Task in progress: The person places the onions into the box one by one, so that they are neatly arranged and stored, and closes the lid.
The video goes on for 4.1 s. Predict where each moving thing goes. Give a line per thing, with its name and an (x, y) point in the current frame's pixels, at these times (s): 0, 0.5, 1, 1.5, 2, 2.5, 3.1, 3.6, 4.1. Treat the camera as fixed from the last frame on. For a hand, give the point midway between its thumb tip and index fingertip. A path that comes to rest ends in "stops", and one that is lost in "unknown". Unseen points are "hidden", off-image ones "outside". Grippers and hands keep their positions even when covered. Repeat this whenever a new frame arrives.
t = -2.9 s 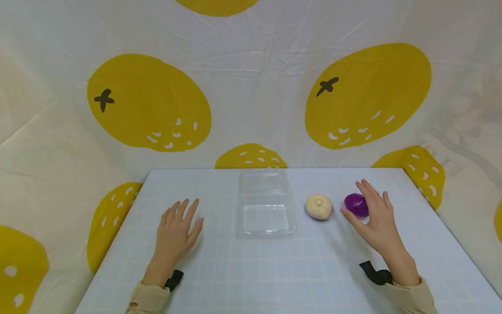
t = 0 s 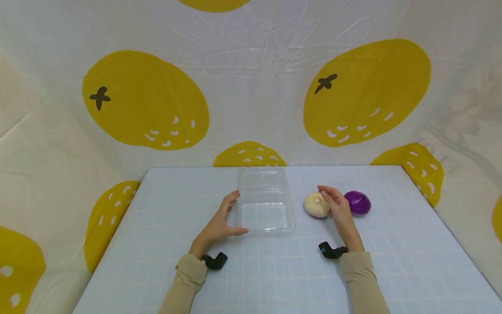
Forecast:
white onion: (317, 205) (317, 204) (317, 203) (316, 203) (316, 202) (315, 200) (315, 198) (310, 194) (300, 192)
right hand: (322, 191) (317, 198) (315, 202) (315, 202) (316, 202) (315, 199) (315, 196) (310, 193) (301, 193)

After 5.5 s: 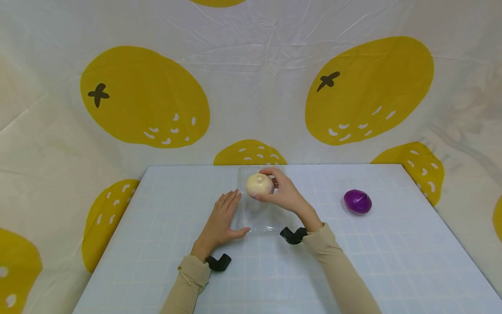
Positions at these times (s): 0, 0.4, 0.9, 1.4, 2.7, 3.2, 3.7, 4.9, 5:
white onion: (260, 186) (254, 192) (253, 204) stops
right hand: (256, 186) (251, 192) (251, 204) (251, 208) (255, 203) (270, 192) (293, 184) (355, 179) (362, 180)

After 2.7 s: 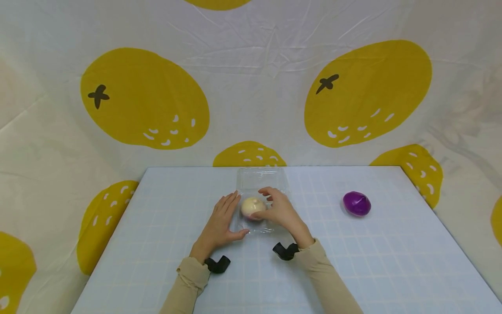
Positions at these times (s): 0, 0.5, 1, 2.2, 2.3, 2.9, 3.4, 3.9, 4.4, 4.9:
right hand: (255, 205) (269, 194) (293, 185) (354, 181) (361, 182) (370, 191) (360, 200) stops

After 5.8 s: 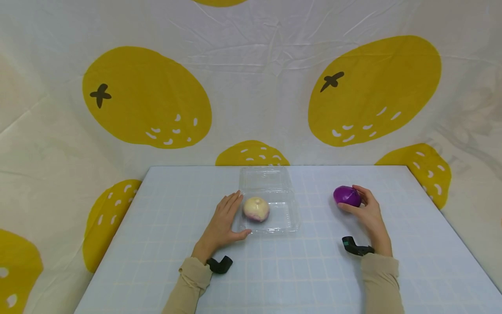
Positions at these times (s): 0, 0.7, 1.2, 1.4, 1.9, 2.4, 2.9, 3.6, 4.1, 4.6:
purple onion: (347, 197) (331, 194) (315, 193) (309, 194) (295, 197) (286, 202) (282, 210) (280, 214) stops
right hand: (350, 194) (332, 191) (315, 192) (308, 193) (294, 196) (283, 203) (279, 212) (277, 215) stops

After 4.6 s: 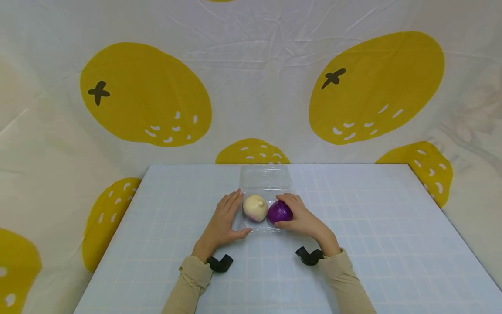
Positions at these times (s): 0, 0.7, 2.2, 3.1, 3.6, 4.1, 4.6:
right hand: (276, 212) (282, 197) (296, 176) stops

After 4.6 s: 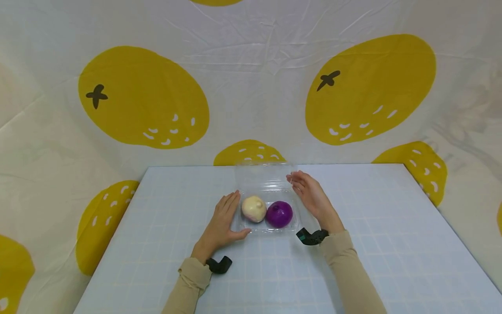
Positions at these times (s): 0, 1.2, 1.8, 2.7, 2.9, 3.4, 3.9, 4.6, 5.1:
clear plastic clamshell box: (267, 201) (267, 205) (266, 208) stops
left hand: (244, 214) (243, 214) (240, 213) (242, 213) (238, 209) (236, 206) (237, 209) (239, 235) (242, 233)
right hand: (295, 174) (298, 179) (295, 189) (296, 204) (297, 206) (299, 207) (299, 212) (299, 231) (298, 228)

